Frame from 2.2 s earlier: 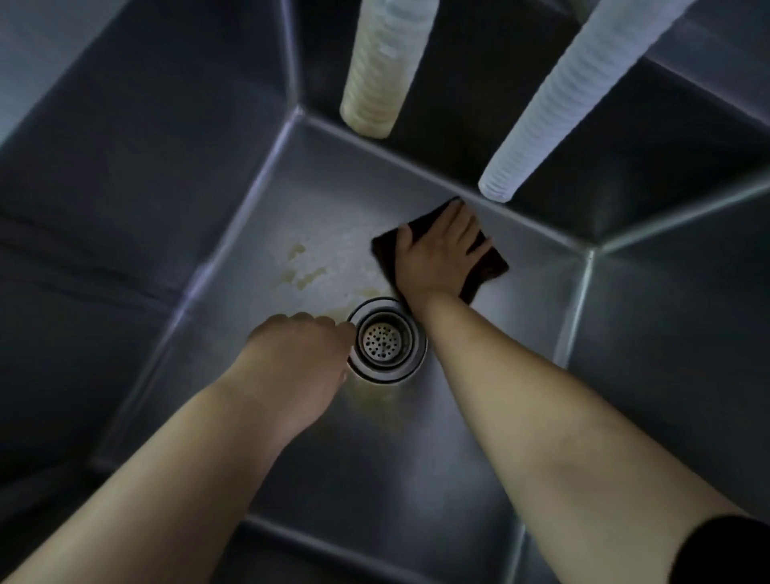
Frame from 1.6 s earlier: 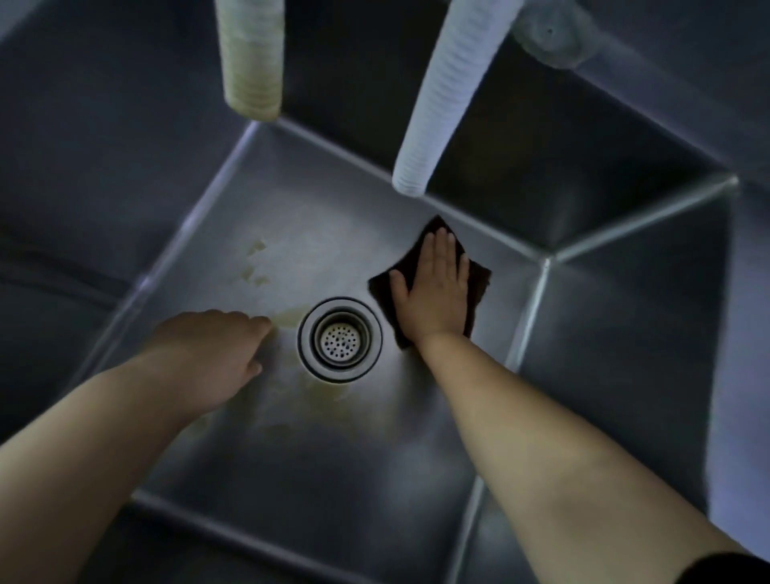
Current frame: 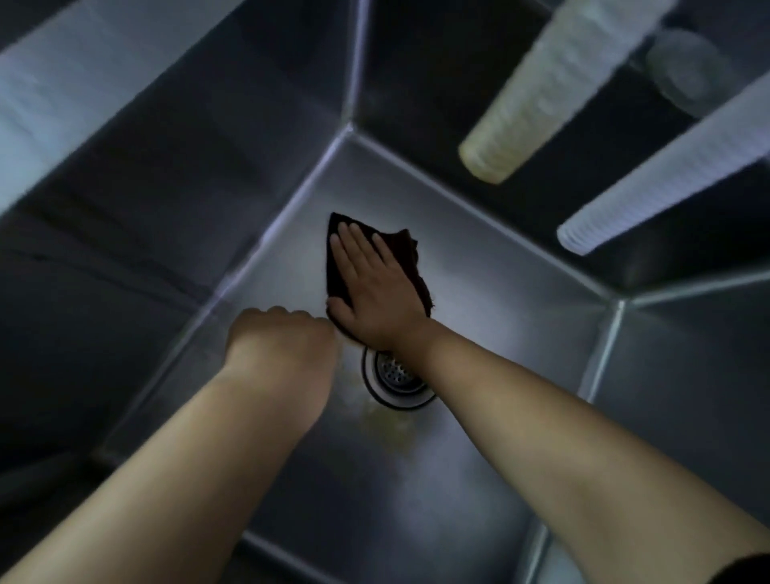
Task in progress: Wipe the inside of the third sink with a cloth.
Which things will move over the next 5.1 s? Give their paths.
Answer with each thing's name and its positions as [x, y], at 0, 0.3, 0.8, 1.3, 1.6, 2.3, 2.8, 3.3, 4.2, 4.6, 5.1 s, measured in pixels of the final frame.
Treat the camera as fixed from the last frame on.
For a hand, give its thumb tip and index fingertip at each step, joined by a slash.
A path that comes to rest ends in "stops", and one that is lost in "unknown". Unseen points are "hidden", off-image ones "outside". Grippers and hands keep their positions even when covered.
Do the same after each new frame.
dark brown cloth: [377, 275] [495, 321] [487, 347] [389, 216] [312, 264] [218, 428] [324, 368] [364, 284] [475, 445] [347, 387] [476, 322]
right hand: [333, 295]/[339, 237] [456, 316]/[485, 268] [453, 318]/[503, 293] [346, 209]/[377, 167] [257, 276]/[283, 219] [163, 494]/[127, 436] [292, 420]/[273, 354] [311, 292]/[339, 239] [419, 446]/[457, 389] [289, 422]/[309, 348] [436, 331]/[461, 280]

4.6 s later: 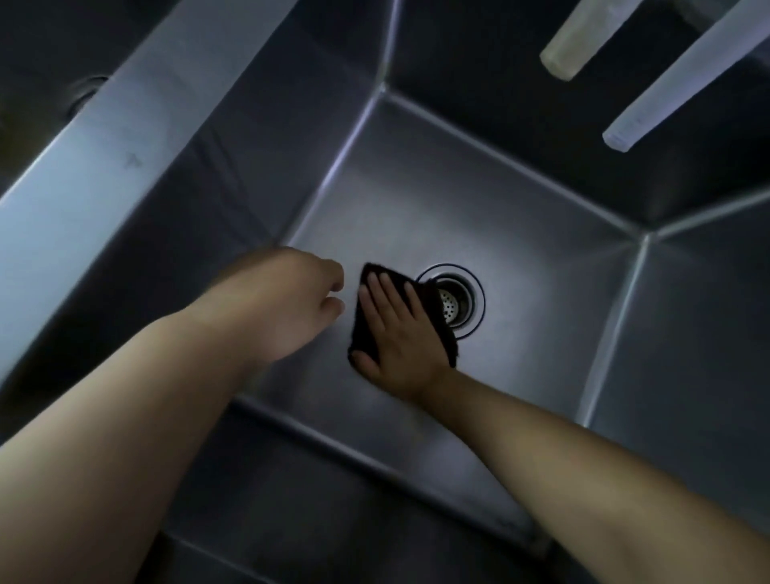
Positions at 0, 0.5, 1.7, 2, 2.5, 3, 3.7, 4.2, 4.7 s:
dark brown cloth: [402, 320] [512, 259] [524, 338] [558, 319] [544, 380] [529, 446] [578, 283] [505, 246] [482, 314]
left hand: [348, 283]/[348, 272] [331, 299]/[316, 292] [310, 309]/[303, 303] [307, 314]/[301, 309] [330, 340]/[327, 340] [391, 342]/[420, 279] [401, 390]/[409, 276] [399, 388]/[422, 277] [391, 385]/[434, 291]
right hand: [354, 351]/[365, 289] [476, 268]/[496, 222] [488, 370]/[483, 309] [512, 316]/[547, 278] unknown

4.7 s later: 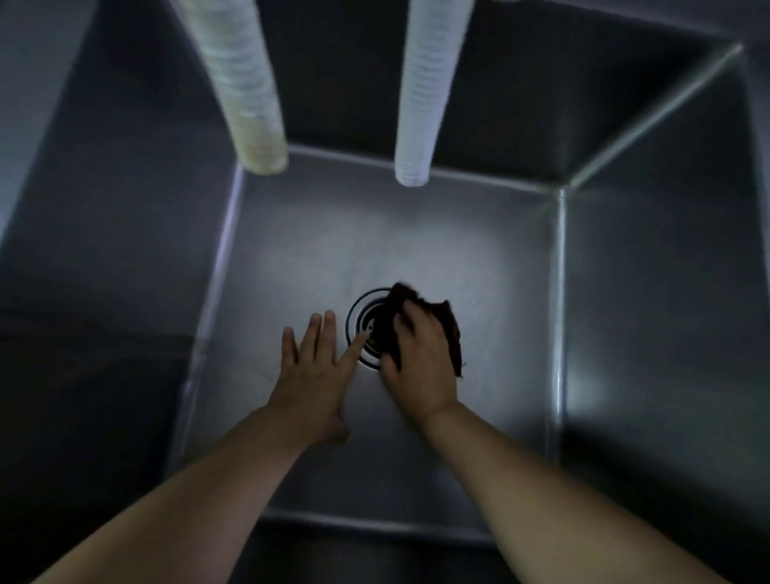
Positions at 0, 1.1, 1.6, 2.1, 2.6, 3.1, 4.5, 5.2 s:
dark brown cloth: [419, 330] [412, 327] [418, 332] [414, 332] [416, 337] [453, 366] [474, 261] [429, 339]
left hand: [349, 436]/[361, 326] [343, 431]/[362, 323] [345, 434]/[362, 321] [349, 436]/[362, 319] [345, 434]/[363, 320] [352, 436]/[351, 317] [352, 436]/[337, 317] [410, 302]/[415, 291]
right hand: [389, 351]/[397, 317] [364, 354]/[368, 322] [369, 346]/[379, 343] [358, 351]/[368, 317] [368, 348]/[368, 337] [425, 401]/[415, 360] [428, 284]/[454, 235] [451, 289]/[414, 293]

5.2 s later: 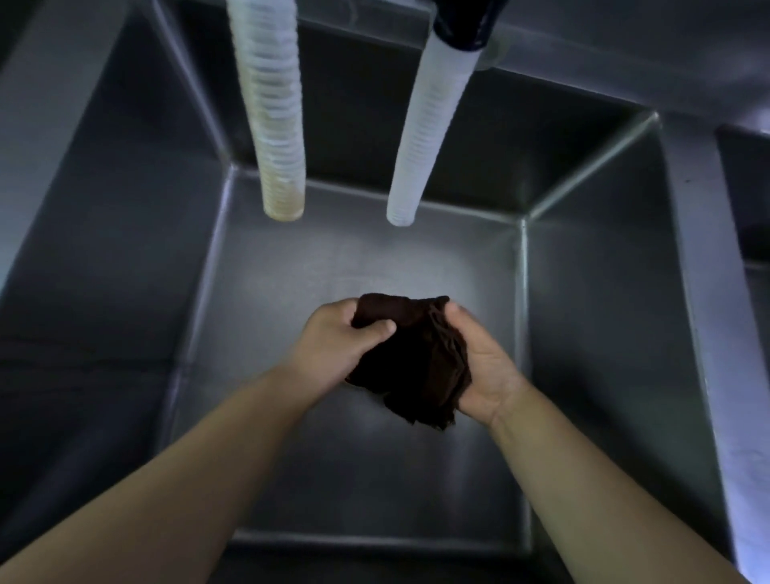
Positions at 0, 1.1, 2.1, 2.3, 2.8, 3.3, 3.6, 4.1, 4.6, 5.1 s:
dark brown cloth: [410, 356] [416, 251] [454, 263] [352, 232] [380, 231] [463, 348] [391, 455] [294, 309] [445, 372] [306, 347]
left hand: [393, 322]/[397, 312] [334, 425]/[291, 329] [330, 427]/[287, 328] [328, 425]/[287, 330] [332, 425]/[288, 328] [313, 411]/[294, 332] [228, 425]/[236, 381] [214, 462]/[226, 406] [218, 460]/[222, 420] [209, 457]/[206, 426]
right hand: [429, 310]/[396, 314] [370, 254]/[405, 220] [419, 256]/[464, 233] [304, 231]/[340, 197] [341, 248]/[352, 204] [421, 371]/[437, 320] [368, 517]/[348, 444] [263, 349]/[254, 294] [405, 404]/[416, 347] [274, 388]/[274, 329]

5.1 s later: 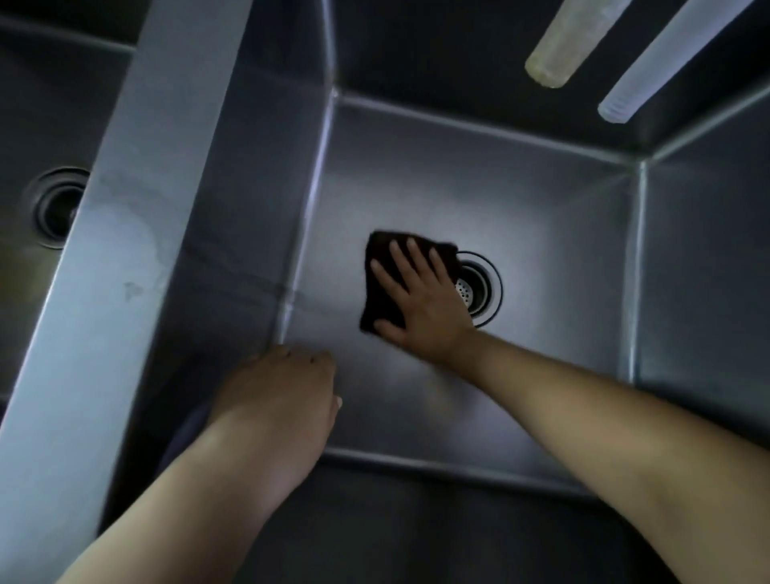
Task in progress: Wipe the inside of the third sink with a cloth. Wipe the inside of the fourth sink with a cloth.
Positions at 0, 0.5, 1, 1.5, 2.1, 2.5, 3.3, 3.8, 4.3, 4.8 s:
dark brown cloth: [409, 284] [365, 329] [518, 373] [587, 280] [463, 406] [383, 284] outside outside [95, 332] [186, 207]
left hand: [348, 372]/[337, 345] [327, 364]/[320, 351] [341, 381]/[327, 371] [332, 380]/[314, 362] [299, 361]/[293, 353] [302, 366]/[307, 359] outside outside outside outside
right hand: [378, 321]/[378, 264] [331, 378]/[319, 317] [496, 416]/[475, 358] [536, 287]/[568, 244] [447, 461]/[417, 410] [371, 307]/[352, 271] unknown

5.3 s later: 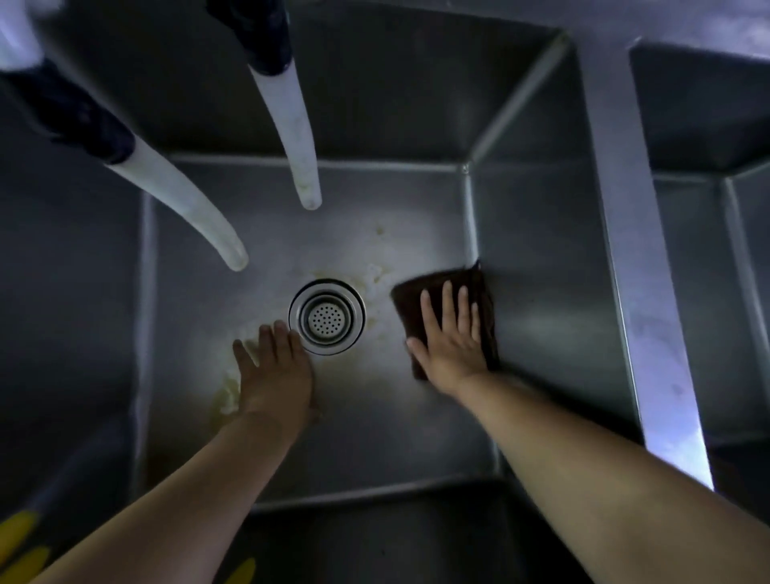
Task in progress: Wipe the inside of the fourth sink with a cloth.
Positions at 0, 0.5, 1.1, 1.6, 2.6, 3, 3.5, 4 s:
dark brown cloth: [445, 323] [440, 274] [398, 264] [383, 251] [407, 321] [413, 335] [420, 240] [224, 253]
left hand: [320, 406]/[287, 325] [324, 407]/[288, 324] [324, 409]/[288, 323] [323, 408]/[289, 322] [319, 399]/[290, 323] [393, 384]/[394, 324] [266, 398]/[244, 321] [187, 498]/[157, 434]
right hand: [408, 339]/[427, 291] [403, 280]/[424, 240] [364, 289]/[366, 248] [350, 273]/[352, 231] [377, 335]/[380, 293] [418, 340]/[411, 300] [394, 240]/[401, 203] [193, 271]/[192, 226]

